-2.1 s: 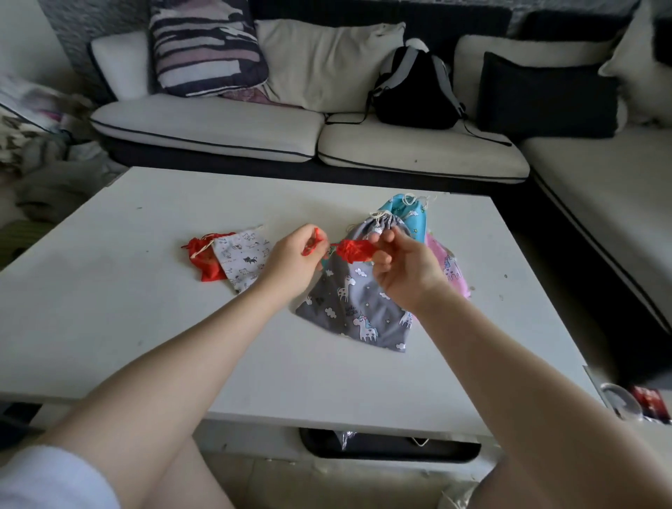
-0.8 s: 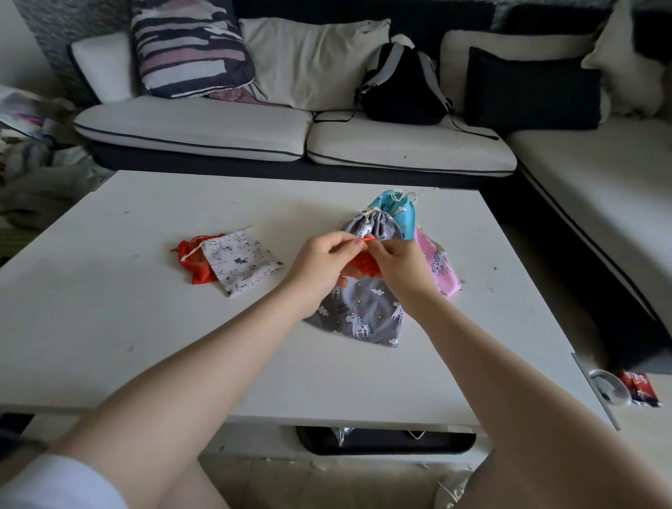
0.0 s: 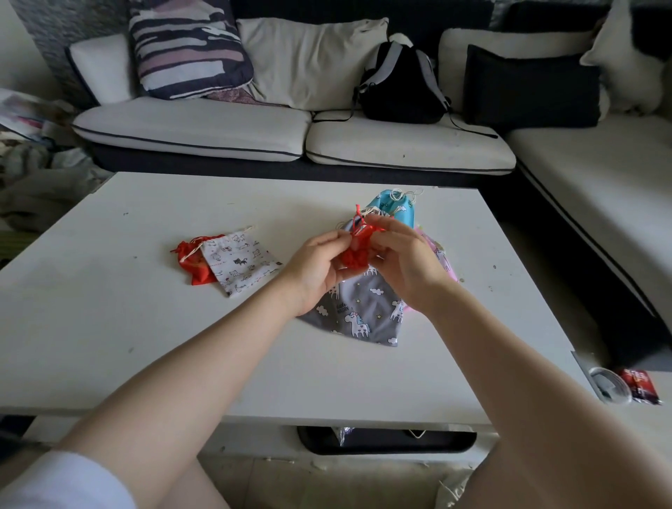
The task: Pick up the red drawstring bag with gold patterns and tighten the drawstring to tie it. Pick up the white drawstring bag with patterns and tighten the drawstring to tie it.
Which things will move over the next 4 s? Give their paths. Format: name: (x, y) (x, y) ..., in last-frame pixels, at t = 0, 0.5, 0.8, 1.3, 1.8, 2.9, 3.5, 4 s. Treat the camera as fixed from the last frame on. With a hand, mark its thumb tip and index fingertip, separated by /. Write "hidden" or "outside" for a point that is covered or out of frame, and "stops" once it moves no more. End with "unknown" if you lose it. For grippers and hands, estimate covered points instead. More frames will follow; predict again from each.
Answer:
red drawstring bag with gold pattern: (359, 248) (356, 268) (367, 278) (354, 282) (351, 274) (349, 254) (355, 236) (370, 232)
left hand: (351, 238)/(359, 244) (344, 257)/(349, 272) (361, 255)/(362, 272) (346, 257)/(359, 268) (343, 262)/(350, 267) (328, 250)/(328, 258) (337, 235)/(338, 239) (271, 268)/(266, 264)
right hand: (371, 242)/(362, 223) (354, 221)/(355, 195) (342, 227)/(351, 195) (354, 262)/(341, 250) (359, 251)/(353, 253) (359, 265)/(358, 257) (374, 243)/(367, 234) (350, 260)/(360, 266)

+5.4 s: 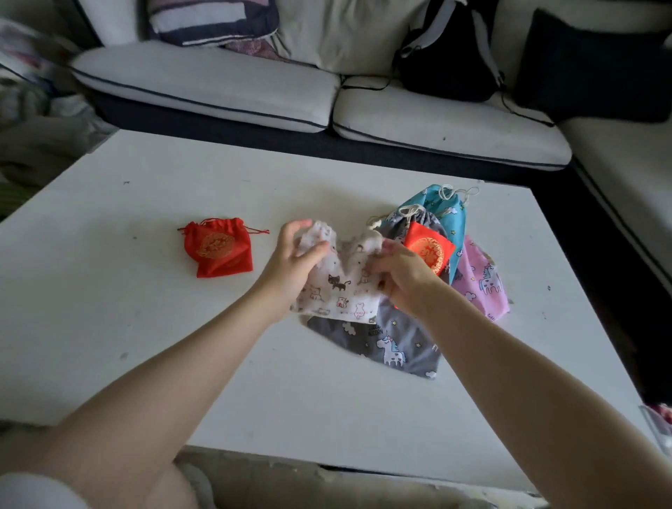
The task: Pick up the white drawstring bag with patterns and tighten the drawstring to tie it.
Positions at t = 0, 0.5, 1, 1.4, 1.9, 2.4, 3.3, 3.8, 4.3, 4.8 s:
white patterned drawstring bag: (339, 277) (415, 342) (427, 320) (441, 373) (435, 413) (419, 419) (399, 436) (440, 423) (439, 430) (425, 410)
left hand: (330, 239)/(321, 225) (373, 257)/(370, 265) (318, 220)/(337, 220) (370, 217)/(370, 188) (417, 270)/(435, 251) (383, 289)/(400, 309) (409, 284)/(419, 313) (400, 303)/(410, 303) (420, 298)/(439, 299) (356, 271)/(360, 295)
right hand: (366, 270)/(359, 250) (431, 250)/(423, 259) (504, 258)/(506, 252) (451, 258)/(440, 268) (440, 227)/(435, 248) (457, 249)/(448, 273) (399, 331)/(392, 319) (404, 316)/(400, 319) (410, 289)/(406, 303) (477, 282)/(483, 290)

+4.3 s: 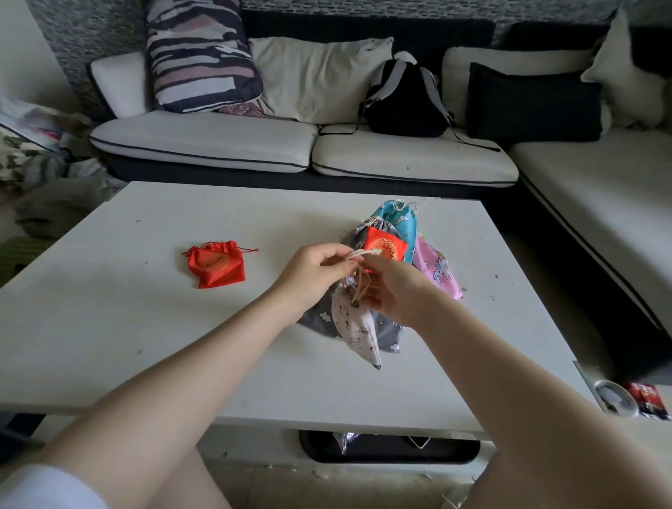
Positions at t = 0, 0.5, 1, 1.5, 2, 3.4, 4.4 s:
white patterned drawstring bag: (356, 323) (353, 321) (368, 338) (345, 333) (357, 323) (350, 318) (335, 316)
left hand: (357, 261)/(366, 258) (313, 250)/(314, 261) (340, 299)/(322, 310) (350, 277)/(354, 294) (358, 263)/(371, 266) (344, 274)/(355, 279) (340, 259)/(340, 257)
right hand: (354, 261)/(350, 269) (409, 257)/(408, 258) (362, 283)/(375, 279) (360, 279)/(363, 290) (342, 255)/(370, 262) (339, 274)/(332, 262) (350, 258)/(344, 263)

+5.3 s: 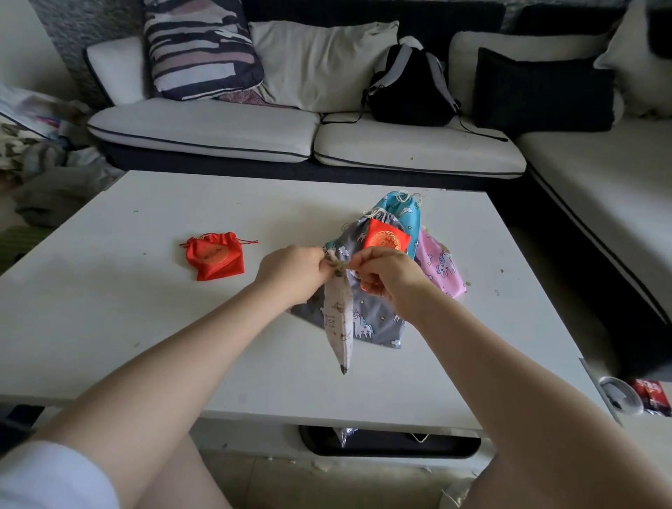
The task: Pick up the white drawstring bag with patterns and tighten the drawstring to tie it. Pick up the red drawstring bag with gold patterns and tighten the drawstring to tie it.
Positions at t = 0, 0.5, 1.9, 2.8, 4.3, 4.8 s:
white patterned drawstring bag: (339, 315) (353, 301) (348, 298) stops
red drawstring bag with gold pattern: (214, 256) (214, 256) (210, 238) (257, 261) (340, 286) (365, 300)
red drawstring bag with gold pattern: hidden hidden hidden (273, 290) (252, 273) (252, 273)
left hand: (327, 258)/(318, 272) (341, 278)/(348, 271) (233, 272)/(226, 252) (277, 303)/(288, 308) (339, 262)/(318, 274) (345, 271)/(339, 297)
right hand: (363, 276)/(352, 269) (376, 258)/(370, 250) (300, 264)/(293, 270) (281, 282)/(284, 270) (375, 244)/(367, 250) (396, 243)/(397, 244)

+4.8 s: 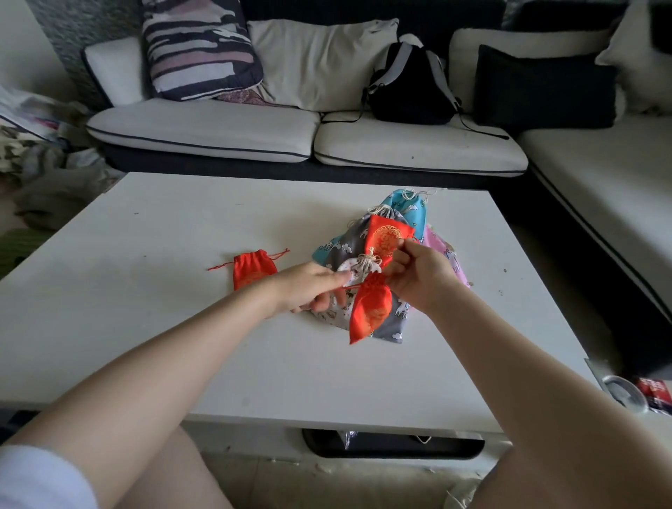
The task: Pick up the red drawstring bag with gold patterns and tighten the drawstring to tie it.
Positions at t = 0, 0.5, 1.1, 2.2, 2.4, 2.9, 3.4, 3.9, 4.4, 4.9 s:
red drawstring bag with gold pattern: (371, 306) (364, 319) (367, 325) (369, 339) (365, 338) (344, 329) (347, 346) (343, 313) (343, 327) (355, 330)
left hand: (349, 274)/(343, 301) (344, 253)/(345, 273) (368, 278)/(371, 284) (370, 296)/(362, 315) (364, 287)/(364, 303) (348, 274)/(352, 281) (349, 301)/(354, 296) (336, 283)/(340, 280) (343, 292)/(346, 294) (349, 288)/(352, 295)
right hand: (399, 245)/(400, 246) (356, 276)/(350, 287) (359, 257)/(367, 267) (345, 250)/(344, 268) (343, 264)/(341, 257) (350, 282)/(350, 301) (362, 305)/(345, 304) (353, 290)/(348, 290) (346, 297)/(350, 299) (381, 272)/(376, 281)

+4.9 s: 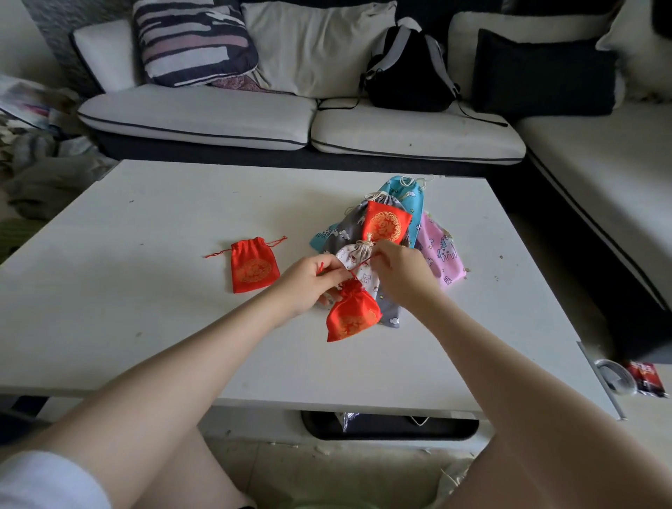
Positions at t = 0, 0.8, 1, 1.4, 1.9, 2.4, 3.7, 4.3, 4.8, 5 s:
red drawstring bag with gold pattern: (353, 313) (361, 303) (362, 319) (361, 337) (363, 300) (378, 294) (364, 304) (360, 309) (355, 287) (362, 270)
left hand: (347, 272)/(350, 279) (330, 254)/(336, 269) (334, 253)/(346, 268) (353, 270)/(367, 269) (365, 254)/(371, 260) (366, 255)/(375, 263) (360, 266)/(364, 277) (362, 281)/(366, 285) (353, 268)/(348, 265) (351, 261)/(350, 257)
right hand: (379, 256)/(374, 266) (391, 262)/(386, 260) (382, 267)/(377, 270) (352, 278)/(367, 298) (369, 249)/(369, 258) (377, 252)/(370, 247) (365, 275)/(363, 268) (363, 273)/(352, 265) (377, 264)/(371, 263) (363, 266)/(359, 277)

